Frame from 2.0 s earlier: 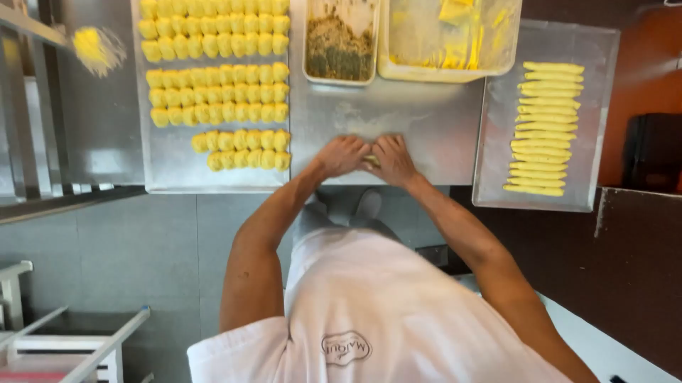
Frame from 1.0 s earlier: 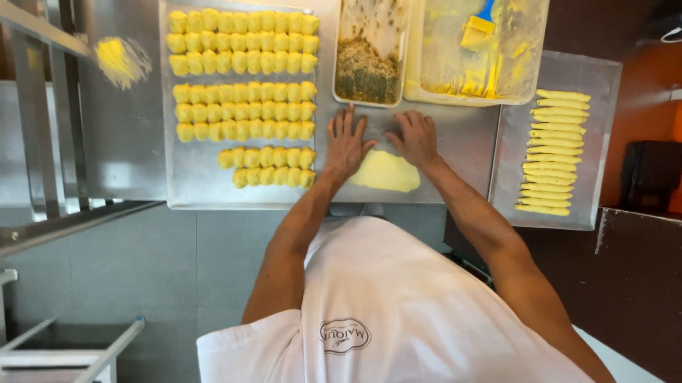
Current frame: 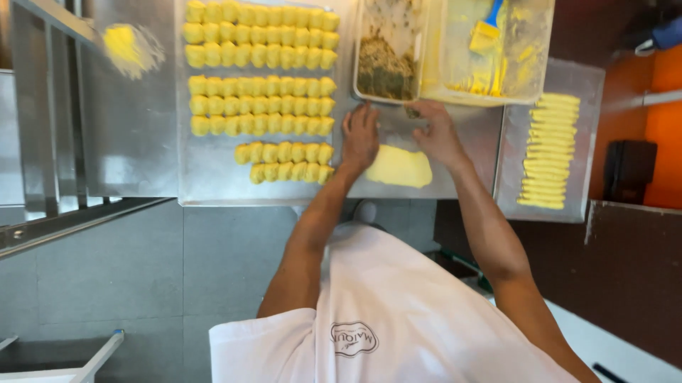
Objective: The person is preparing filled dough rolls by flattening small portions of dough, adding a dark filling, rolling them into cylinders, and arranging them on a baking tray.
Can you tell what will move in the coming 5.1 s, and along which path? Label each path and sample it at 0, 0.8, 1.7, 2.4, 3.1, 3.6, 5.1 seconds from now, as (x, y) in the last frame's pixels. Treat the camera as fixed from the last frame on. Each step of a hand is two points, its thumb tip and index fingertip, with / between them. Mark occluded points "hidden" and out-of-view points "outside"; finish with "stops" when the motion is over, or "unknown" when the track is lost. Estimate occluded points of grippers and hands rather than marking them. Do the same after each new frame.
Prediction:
portion of dark filling: (412, 111) (394, 164) (400, 163) stops
left hand: (378, 124)/(377, 111) (305, 306)/(303, 297) (267, 179)/(276, 176) (259, 159)/(267, 158) (258, 160)/(264, 160) (277, 163)/(285, 162) (354, 179)/(362, 173)
right hand: (417, 132)/(409, 103) (409, 187)/(399, 169) (402, 186)/(423, 167) (392, 175)/(398, 165) (428, 176)/(427, 171) (404, 187)/(420, 168) (361, 178)/(385, 159)

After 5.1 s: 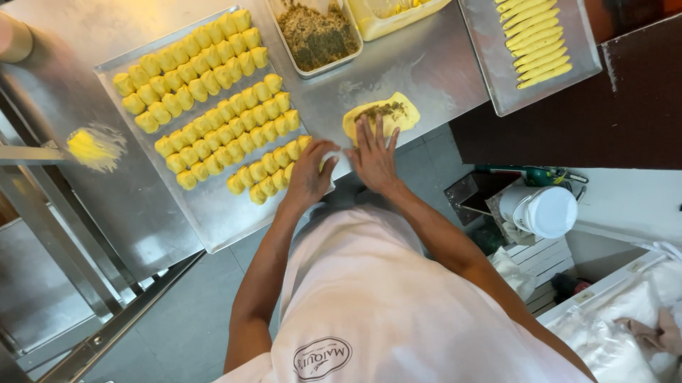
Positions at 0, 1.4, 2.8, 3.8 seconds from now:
yellow dough piece: (382, 118) (393, 121) (412, 130) outside
portion of dark filling: (382, 112) (399, 114) hidden hidden
left hand: (335, 158)/(339, 148) (388, 126)/(363, 113) (421, 165)/(406, 146) outside
right hand: (346, 151)/(358, 122) (461, 110)/(456, 105) (441, 129)/(427, 117) outside

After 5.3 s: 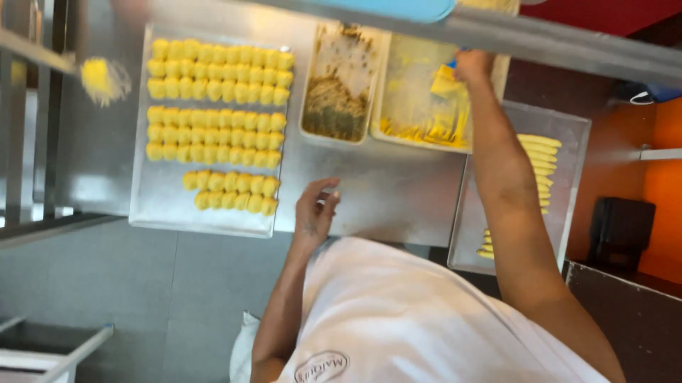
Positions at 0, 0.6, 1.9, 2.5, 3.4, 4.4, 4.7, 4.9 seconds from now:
blue-handled pastry brush: (452, 68) (439, 25) hidden (455, 70) (564, 151) (477, 170) (611, 155) (498, 71)
left hand: (336, 193)/(338, 182) (383, 124)/(376, 113) (377, 120)/(374, 108) (374, 132)/(367, 119) unknown
right hand: (455, 50)/(460, 55) (429, 39)/(434, 40) (406, 18)/(407, 14) (450, 70)/(456, 63) (584, 147)/(583, 151) (506, 173)/(506, 164) (614, 152)/(625, 154) (503, 79)/(508, 75)

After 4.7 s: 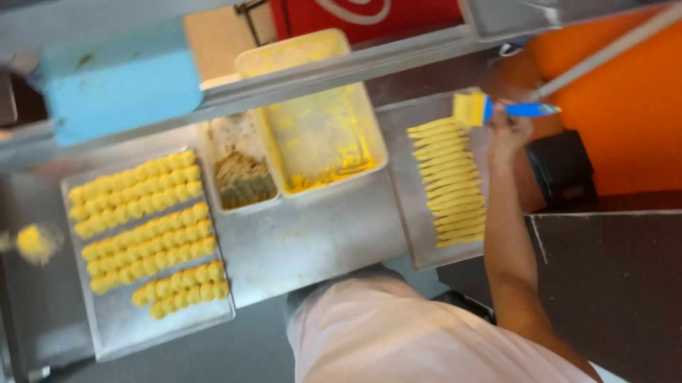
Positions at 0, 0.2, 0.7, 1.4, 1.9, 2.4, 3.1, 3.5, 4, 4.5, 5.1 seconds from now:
blue-handled pastry brush: (498, 110) (347, 91) (402, 99) (474, 109) (447, 154) (424, 192) (501, 131) (495, 111) (509, 142) (533, 187) (289, 65)
right hand: (490, 109)/(498, 107) (347, 98)/(350, 93) (264, 88)/(270, 84) (468, 104)/(471, 102) (437, 166)/(438, 164) (427, 189)/(429, 189) (490, 133)/(489, 130) (494, 102)/(497, 101) (494, 137)/(497, 137) (527, 180)/(531, 184) (258, 76)/(260, 58)

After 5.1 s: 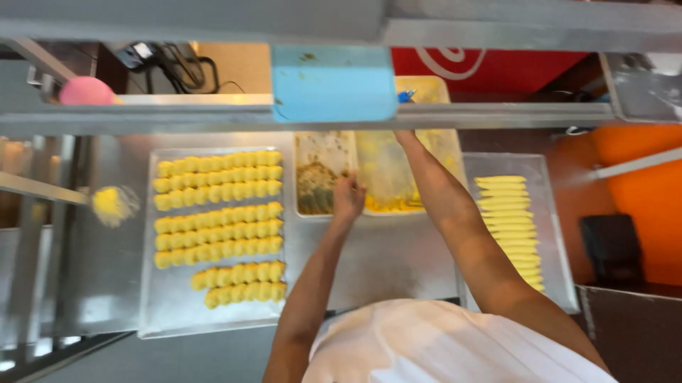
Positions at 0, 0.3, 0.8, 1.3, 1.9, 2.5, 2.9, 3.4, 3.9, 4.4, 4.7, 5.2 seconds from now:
blue-handled pastry brush: (405, 100) (401, 90) (383, 147) (554, 276) (568, 263) (515, 177) (426, 147) (420, 162) (557, 259) (494, 293) (587, 315) (583, 314)
left hand: (366, 187)/(359, 180) (368, 184)/(361, 179) (368, 176)/(362, 179) (338, 270)/(330, 258) (360, 254)/(359, 238) (402, 238)/(403, 229) (383, 216)/(381, 220) (385, 216)/(380, 222) (359, 282)/(361, 270) (423, 307)/(423, 295) (364, 306)/(367, 297) (332, 297)/(335, 288)
right hand: (375, 103)/(381, 89) (350, 88)/(355, 77) (381, 146)/(384, 146) (564, 269)/(567, 272) (560, 258)/(561, 257) (515, 178)/(516, 176) (425, 145)/(428, 142) (414, 162)/(416, 167) (550, 252)/(555, 254) (498, 294)/(499, 284) (582, 308)/(583, 306) (575, 311)/(577, 309)

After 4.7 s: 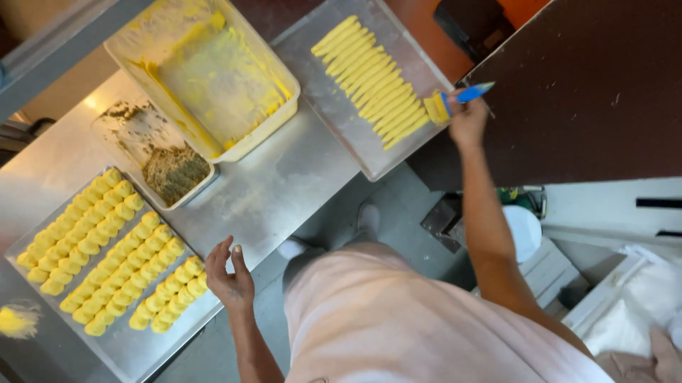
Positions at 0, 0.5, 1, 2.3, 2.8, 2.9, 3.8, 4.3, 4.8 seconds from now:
blue-handled pastry brush: (453, 101) (452, 101) (471, 99) outside (326, 54) (352, 61) (367, 142) (255, 54) (252, 73)
large plastic tub of yellow butter: (202, 70) (202, 70) (202, 70) (202, 70) (202, 70) (202, 70) (202, 70) (202, 70) (217, 94)
left hand: (236, 243)/(231, 235) (206, 256)/(200, 248) (365, 190)/(363, 187) (379, 170)/(377, 171) (376, 174)/(377, 172) (362, 187)/(366, 181) (283, 181)/(290, 174) (230, 218)/(233, 212) (131, 325)/(138, 310)
right hand: (446, 98)/(446, 95) (443, 105)/(443, 102) (466, 92)/(467, 88) outside (330, 56)/(326, 53) (343, 64)/(338, 58) (356, 143)/(347, 136) (254, 29)/(257, 14) (249, 157)/(225, 138)

